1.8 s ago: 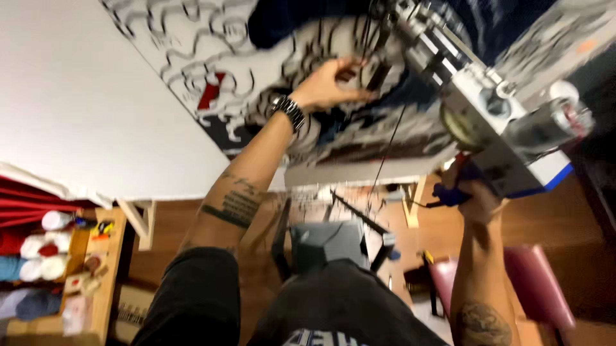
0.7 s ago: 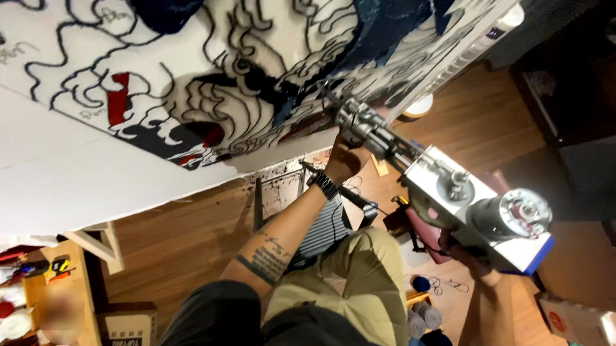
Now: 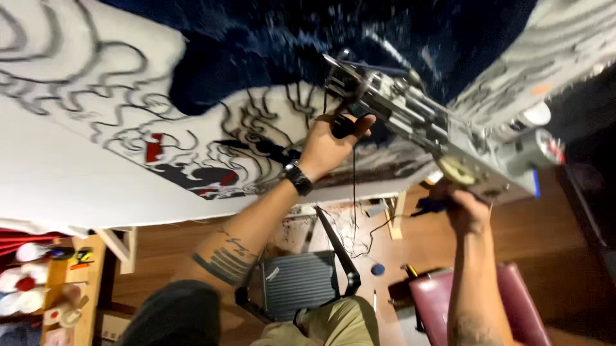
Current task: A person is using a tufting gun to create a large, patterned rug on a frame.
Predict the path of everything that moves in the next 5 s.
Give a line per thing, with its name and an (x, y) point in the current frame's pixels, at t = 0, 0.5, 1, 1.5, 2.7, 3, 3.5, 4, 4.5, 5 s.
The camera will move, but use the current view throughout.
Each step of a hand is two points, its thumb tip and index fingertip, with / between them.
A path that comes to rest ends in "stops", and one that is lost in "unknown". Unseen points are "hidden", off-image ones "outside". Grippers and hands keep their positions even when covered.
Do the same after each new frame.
silver and blue tufting gun: (450, 139) (408, 120) (401, 118) (399, 127) (455, 51) (453, 54) (461, 43) (454, 58) (461, 79) (483, 53)
left hand: (363, 129)/(367, 130) (341, 141)/(341, 117) (351, 136)/(344, 128) (332, 149)/(327, 162) (342, 84)/(344, 98) (346, 90)/(343, 105) (351, 59)/(351, 80) (322, 68)/(330, 86) (345, 78)/(345, 91) (371, 53)/(376, 56)
right hand: (442, 187)/(445, 170) (420, 159)/(425, 143) (424, 159)/(420, 156) (428, 164)/(428, 157) (488, 118)/(489, 115) (489, 123)/(497, 112) (488, 121)/(500, 109) (480, 148)/(492, 138) (481, 173)/(491, 165) (483, 149)/(489, 141)

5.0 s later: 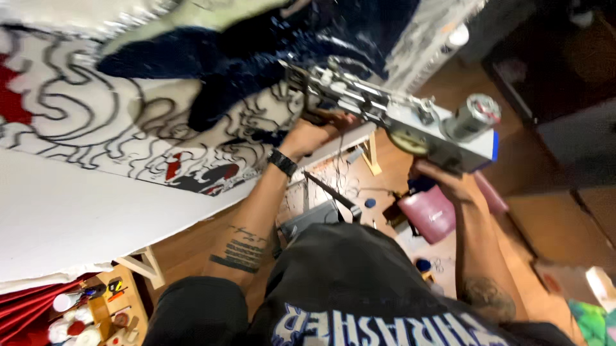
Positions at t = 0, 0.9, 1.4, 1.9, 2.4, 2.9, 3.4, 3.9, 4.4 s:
silver and blue tufting gun: (404, 120) (421, 131) (417, 127) (416, 130) (448, 140) (477, 173) (477, 165) (468, 151) (468, 141)
left hand: (349, 124)/(350, 120) (360, 148)/(359, 143) (364, 136)/(359, 132) (375, 136)/(366, 129) (400, 146)/(397, 144) (431, 168)/(428, 167) (432, 165)/(430, 163) (415, 155)/(411, 151) (405, 149)/(407, 148)
right hand: (409, 168)/(411, 160) (432, 168)/(434, 174) (430, 162)/(432, 169) (429, 168)/(430, 174) (470, 189)/(472, 185) (493, 224)/(499, 209) (486, 215)/(487, 216) (478, 197)/(482, 200) (479, 184)/(482, 174)

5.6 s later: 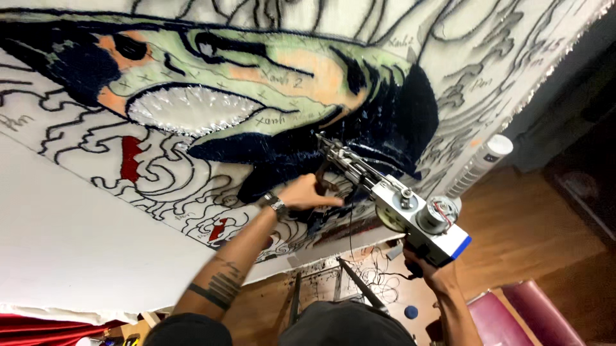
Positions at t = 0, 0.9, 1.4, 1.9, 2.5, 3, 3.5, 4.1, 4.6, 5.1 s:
silver and blue tufting gun: (397, 202) (395, 203) (383, 188) (380, 186) (365, 189) (364, 189) (347, 188) (356, 187) (350, 189) (349, 186)
left hand: (341, 201)/(331, 200) (320, 110)/(304, 113) (318, 113)/(308, 112) (319, 112)/(308, 111) (319, 112)/(310, 111) (317, 112)/(308, 110) (313, 112)/(305, 111) (337, 174)/(326, 168) (296, 152)/(292, 160) (294, 152)/(290, 160)
right hand: (407, 252)/(412, 248) (400, 247)/(406, 241) (382, 234)/(386, 236) (380, 233)/(382, 236) (365, 228)/(372, 229) (354, 233)/(358, 235) (350, 230)/(354, 223) (356, 233)/(363, 223) (349, 232)/(353, 222) (347, 230)/(349, 223)

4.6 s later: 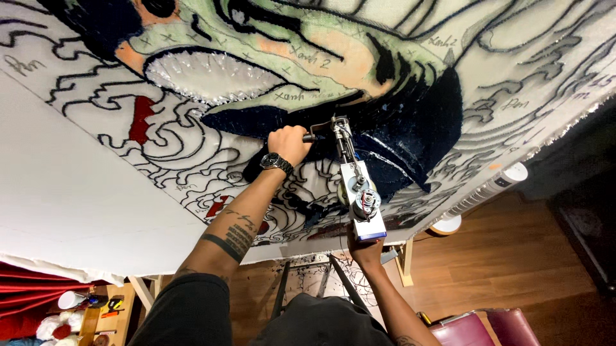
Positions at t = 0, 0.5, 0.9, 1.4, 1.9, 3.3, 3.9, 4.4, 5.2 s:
silver and blue tufting gun: (358, 183) (357, 180) (358, 176) (366, 181) (382, 187) (387, 191) (386, 191) (365, 182) (355, 177)
left hand: (309, 136)/(303, 144) (307, 136)/(301, 144) (307, 133)/(301, 143) (326, 155)/(314, 141) (354, 166)/(348, 160) (358, 180)/(359, 179) (361, 179)/(360, 177) (340, 166)/(336, 163) (325, 148)/(319, 145)
right hand: (350, 226)/(356, 216) (347, 224)/(351, 217) (349, 222)/(355, 216) (352, 220)/(362, 222) (363, 234)/(373, 232) (376, 242)/(377, 246) (375, 240)/(377, 241) (359, 227)/(365, 224) (353, 223)/(360, 220)

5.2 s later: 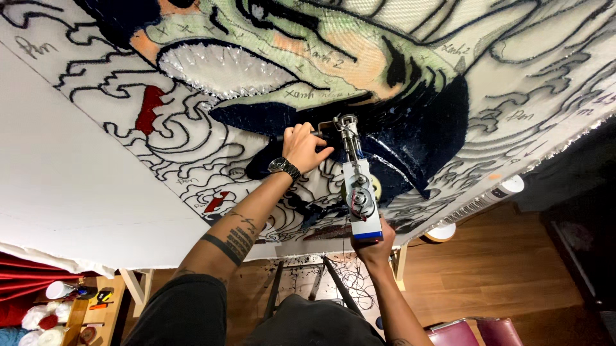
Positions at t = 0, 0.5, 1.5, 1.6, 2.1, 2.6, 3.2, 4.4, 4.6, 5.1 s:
silver and blue tufting gun: (359, 181) (364, 180) (374, 180) (378, 184) (392, 193) (423, 218) (391, 195) (380, 191) (390, 192) (399, 202)
left hand: (330, 150)/(324, 146) (331, 155)/(324, 145) (351, 172)/(341, 156) (353, 167)/(341, 156) (364, 172)/(362, 175) (388, 192)/(385, 189) (354, 175)/(351, 175) (335, 183)/(330, 185) (343, 185)/(339, 190) (364, 193)/(353, 189)
right hand: (355, 226)/(361, 224) (356, 225)/(359, 223) (358, 229)/(362, 232) (360, 233)/(365, 234) (374, 241)/(382, 239) (401, 268)/(403, 274) (390, 252)/(393, 250) (384, 232)/(392, 235) (391, 234)/(397, 246) (397, 253)/(401, 259)

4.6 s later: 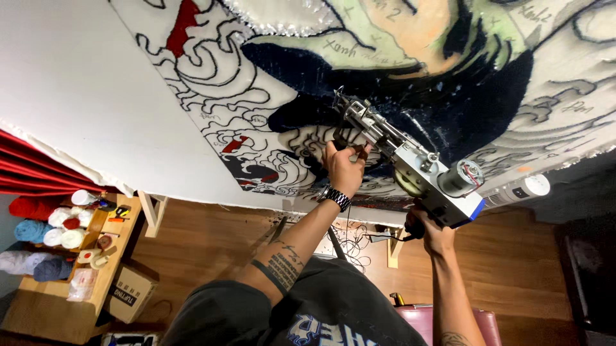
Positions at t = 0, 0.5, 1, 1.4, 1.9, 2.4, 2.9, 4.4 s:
silver and blue tufting gun: (416, 163) (423, 176) (429, 170) (428, 165) (423, 160) (409, 153) (405, 148) (423, 155)
left hand: (369, 148)/(363, 152) (389, 160)/(378, 154) (389, 147)/(378, 140) (386, 143)/(376, 137) (383, 139)/(374, 134) (375, 126)/(368, 123) (373, 121)/(366, 114) (398, 137)/(391, 131)
right hand: (406, 206)/(409, 218) (407, 225)/(410, 231) (406, 221)/(405, 228) (406, 214)/(407, 224) (404, 212)/(402, 218) (394, 202)/(400, 194) (391, 198)/(400, 194) (385, 197)/(393, 200)

